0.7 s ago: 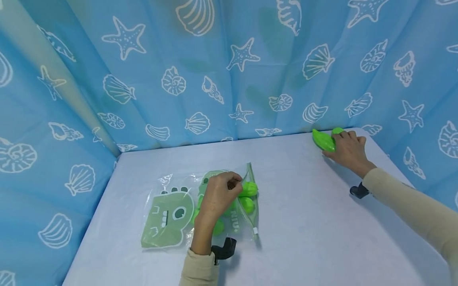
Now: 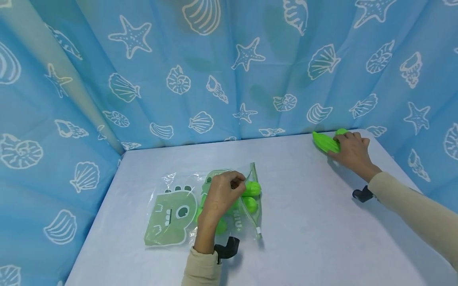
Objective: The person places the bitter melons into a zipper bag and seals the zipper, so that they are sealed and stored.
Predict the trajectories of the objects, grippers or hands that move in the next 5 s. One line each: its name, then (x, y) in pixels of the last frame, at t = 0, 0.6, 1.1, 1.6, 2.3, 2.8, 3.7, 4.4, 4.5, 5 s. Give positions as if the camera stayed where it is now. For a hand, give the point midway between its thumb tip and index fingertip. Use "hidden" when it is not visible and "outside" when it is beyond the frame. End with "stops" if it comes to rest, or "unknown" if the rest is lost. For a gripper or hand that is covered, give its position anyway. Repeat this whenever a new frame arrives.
green bitter melon: (326, 143) (320, 145) (310, 155) (295, 168) (278, 195) (266, 197) (247, 193) (248, 198) stops
right hand: (332, 145) (326, 148) (315, 157) (301, 169) (285, 193) (272, 195) (253, 191) (274, 181) (286, 173) (339, 147)

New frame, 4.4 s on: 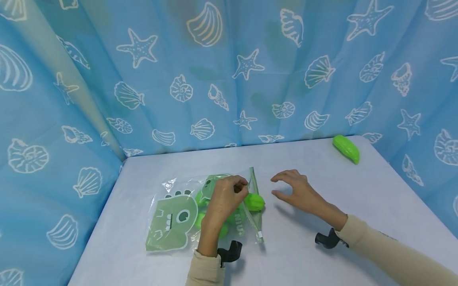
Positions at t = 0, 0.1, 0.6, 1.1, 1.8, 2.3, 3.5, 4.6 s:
green bitter melon: (346, 149) (346, 149) (346, 149) (352, 147) (349, 145) (336, 148) (287, 203) (264, 205)
right hand: (274, 185) (286, 177) (336, 151) (350, 151) (350, 151) (340, 153) (294, 201) (272, 204)

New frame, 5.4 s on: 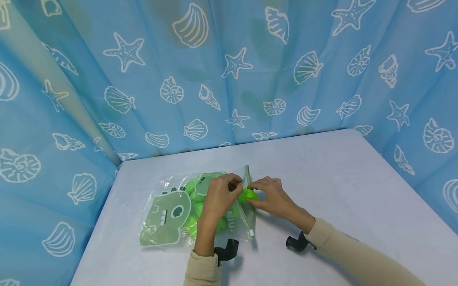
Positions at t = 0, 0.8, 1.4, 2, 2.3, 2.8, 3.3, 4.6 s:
clear zipper bag with green dinosaur print: (198, 209) (198, 209) (221, 207) (253, 189) (253, 194) (252, 192) (247, 187) (255, 158)
green bitter melon: (245, 195) (241, 196) (260, 192) (275, 186) (276, 195) (273, 192) (258, 184) (267, 160)
left hand: (244, 182) (242, 182) (253, 172) (242, 155) (248, 158) (246, 157) (240, 153) (199, 145)
right hand: (250, 193) (248, 183) (275, 154) (284, 148) (290, 157) (287, 156) (287, 153) (312, 127)

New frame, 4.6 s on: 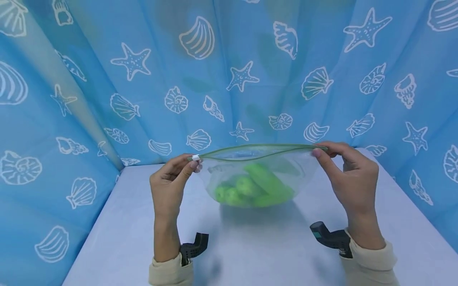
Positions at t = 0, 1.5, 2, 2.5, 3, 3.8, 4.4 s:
clear zipper bag with green dinosaur print: (254, 176) (254, 185) stops
green bitter melon: (266, 180) hidden hidden (267, 193) (263, 192) stops
right hand: (316, 149) (221, 157) (239, 160) (251, 163) (262, 165) (286, 168) (303, 169)

